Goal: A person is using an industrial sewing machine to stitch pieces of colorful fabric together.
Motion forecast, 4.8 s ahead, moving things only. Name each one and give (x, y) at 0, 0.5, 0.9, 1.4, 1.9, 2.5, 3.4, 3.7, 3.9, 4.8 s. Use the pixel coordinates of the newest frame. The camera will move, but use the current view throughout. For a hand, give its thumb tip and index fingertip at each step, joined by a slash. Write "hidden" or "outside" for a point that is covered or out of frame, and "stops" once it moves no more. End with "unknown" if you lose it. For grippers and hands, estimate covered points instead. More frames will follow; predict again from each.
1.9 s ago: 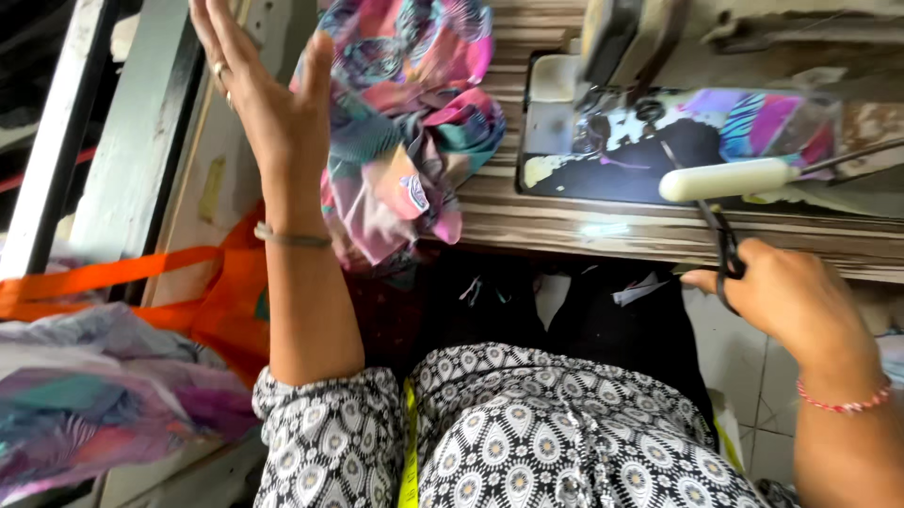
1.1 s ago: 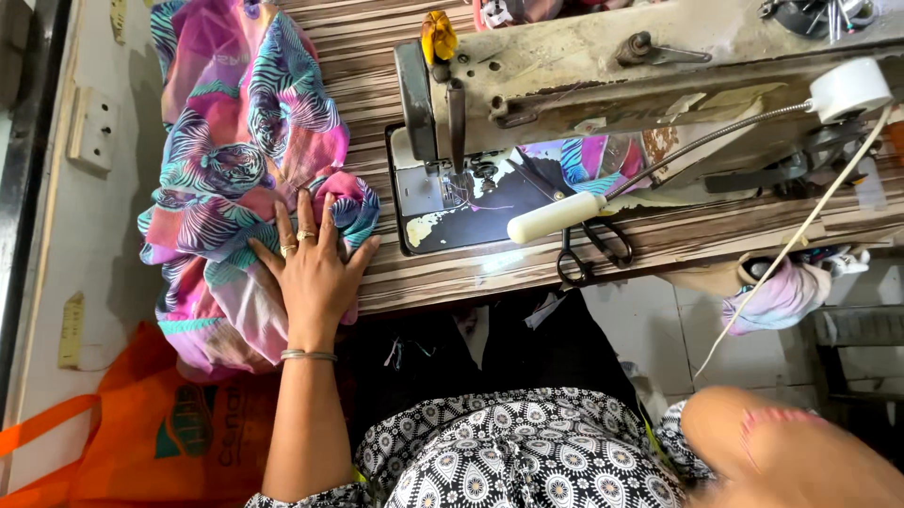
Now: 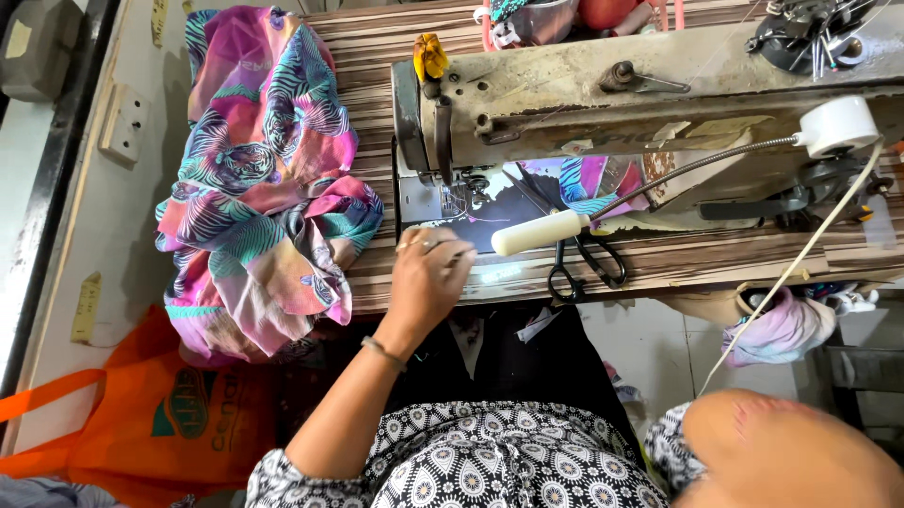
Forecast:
black scissors: (568, 246) (581, 232) (590, 223) (608, 219) (606, 238) stops
pastel lilac fabric strip: (569, 174) (573, 182) (552, 173) (471, 283) (452, 263) (449, 250) (445, 269) (391, 263) (364, 261) (330, 277)
left hand: (463, 246)/(464, 244) (553, 171)/(532, 175) (545, 175)/(534, 186) (446, 298)/(443, 302) (443, 283)/(449, 287) (457, 304)/(457, 286) (382, 289)/(382, 284) (235, 275)/(236, 274) (183, 273)/(180, 269) (475, 258)/(460, 235)
right hand: (761, 435)/(730, 493) (552, 260)/(559, 230) (614, 259)/(597, 223) (600, 254)/(597, 227) (448, 326)/(450, 299) (461, 307)/(460, 293) (513, 276)/(513, 272) (567, 253)/(573, 250) (561, 251)/(567, 252) (484, 257)/(488, 259)

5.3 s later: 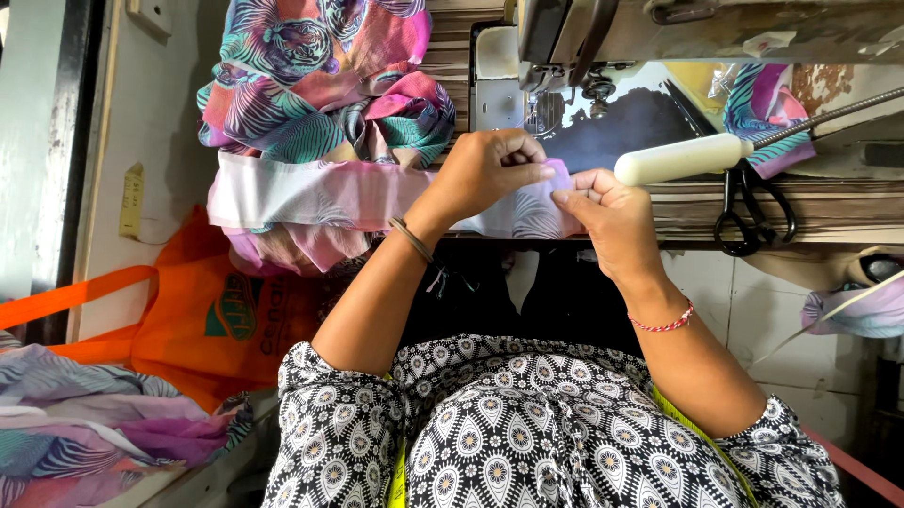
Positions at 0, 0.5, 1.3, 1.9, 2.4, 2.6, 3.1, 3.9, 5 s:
pastel lilac fabric strip: (393, 196) (379, 193) (376, 195) (379, 190) (381, 194) (380, 192) (372, 176) (373, 175) (379, 179)
left hand: (547, 176)/(544, 164) (530, 157)/(530, 148) (545, 178)/(541, 170) (523, 161)/(518, 159) (525, 166)/(518, 165) (535, 184)/(521, 143) (518, 161)/(531, 138) (553, 87)/(545, 80) (518, 120)/(540, 113)
right hand: (561, 192)/(564, 190) (548, 203)/(554, 184) (554, 195)/(553, 189) (535, 106)/(557, 103) (565, 128)/(558, 122) (565, 125)/(558, 120) (569, 125)/(557, 122) (564, 128)/(555, 133) (566, 122)/(556, 122)

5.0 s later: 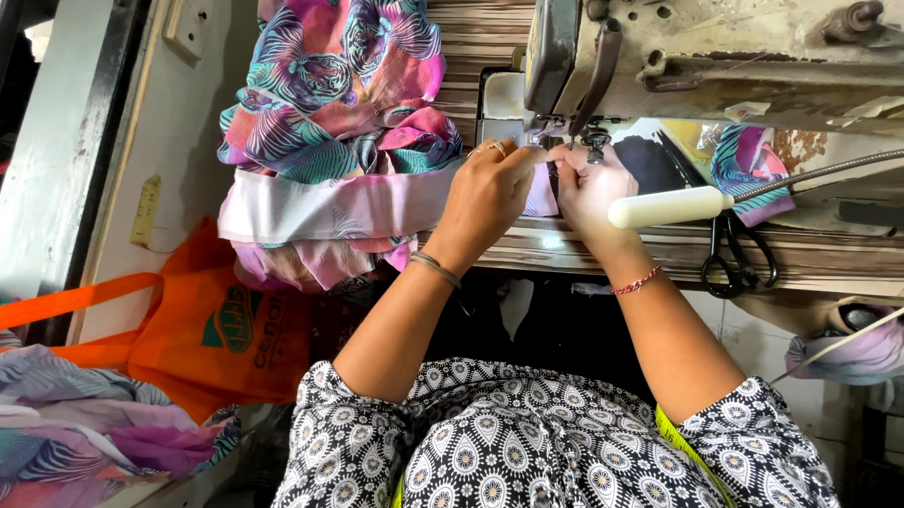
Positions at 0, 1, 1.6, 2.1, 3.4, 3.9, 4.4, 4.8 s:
left hand: (522, 159)/(543, 154) (532, 206)/(530, 201) (530, 201)/(530, 194) (521, 200)/(535, 190) stops
right hand: (566, 161)/(557, 161) (556, 201)/(553, 201) (573, 208)/(549, 212) (568, 209)/(542, 212) unknown

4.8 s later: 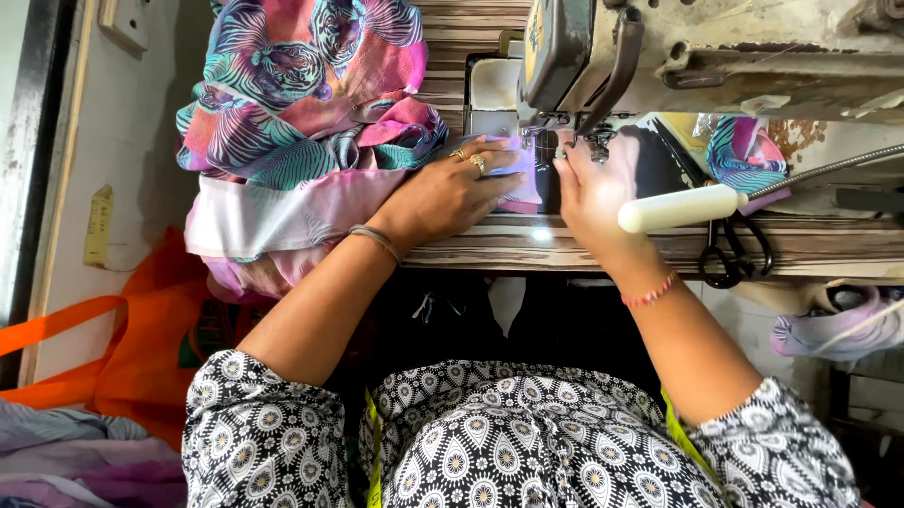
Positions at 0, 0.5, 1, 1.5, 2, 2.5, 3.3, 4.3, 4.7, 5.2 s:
black scissors: (718, 222) (718, 222) (718, 222) (718, 222) (718, 222) (733, 231) (753, 243) (677, 186) stops
right hand: (564, 162)/(563, 135) (543, 151)/(551, 159) (544, 157)/(536, 157) (555, 105)/(553, 108) (582, 132)/(589, 133) (790, 203)/(829, 183) (649, 228)/(673, 238) (836, 240)/(855, 195) (841, 237)/(841, 194) (834, 240)/(864, 193)

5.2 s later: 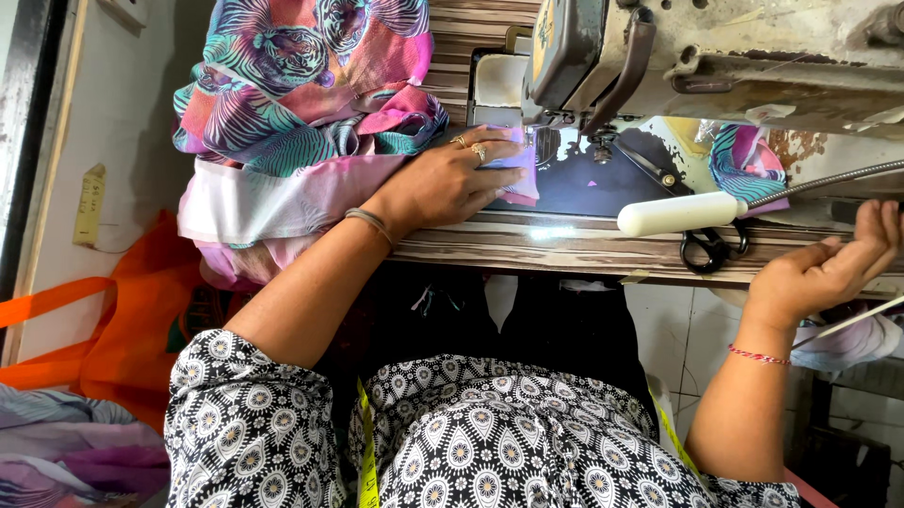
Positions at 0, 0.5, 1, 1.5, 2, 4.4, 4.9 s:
pastel lilac fabric strip: (349, 182) (353, 176) (347, 168) (341, 148) (344, 150) (350, 139) (355, 137)
left hand: (505, 186)/(521, 177) (508, 193)/(522, 179) (500, 197)/(524, 179) (499, 183)/(528, 167) (500, 174)/(525, 167) (499, 128)/(524, 133) (466, 133)/(527, 137)
right hand: (831, 253)/(863, 207) (730, 250)/(712, 238) (562, 202)/(533, 191) (563, 194)/(533, 177) (568, 193)/(533, 171) unknown

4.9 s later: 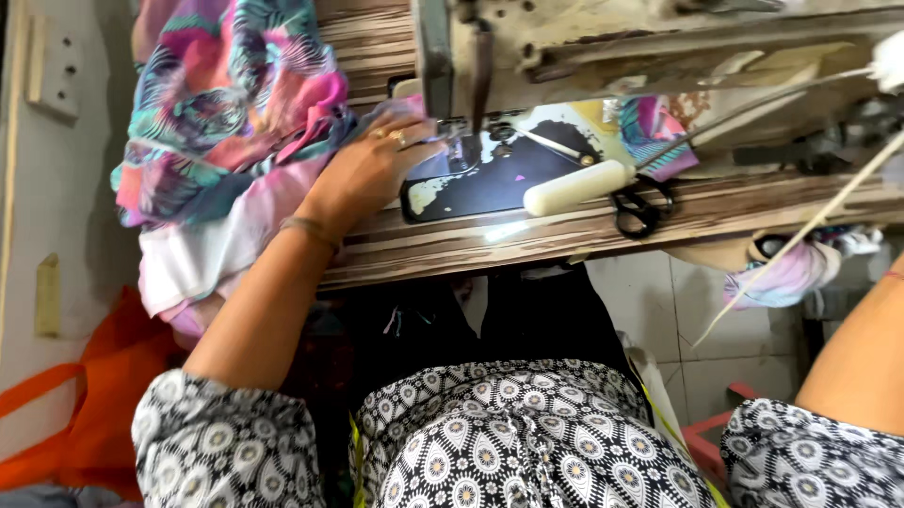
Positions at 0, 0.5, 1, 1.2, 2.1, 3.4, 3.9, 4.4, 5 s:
pastel lilac fabric strip: (290, 188) (306, 224) stops
small lilac and teal cloth bundle: (780, 275) (780, 275) (847, 277) (852, 263) (817, 278) stops
blue thread spool: hidden hidden hidden hidden hidden outside outside (747, 20) (582, 322)
left hand: (393, 163)/(448, 156) (429, 266)/(429, 231) (431, 267)/(428, 233) (431, 266)/(428, 232) (429, 263)/(424, 229) (413, 246)/(404, 227) (412, 252)/(403, 226) (415, 247)/(407, 223) (563, 357)/(569, 277)
right hand: (898, 94)/(893, 82) (790, 304)/(792, 301) (828, 289)/(838, 268) (824, 272)/(812, 262) (766, 280)/(762, 276) outside outside unknown

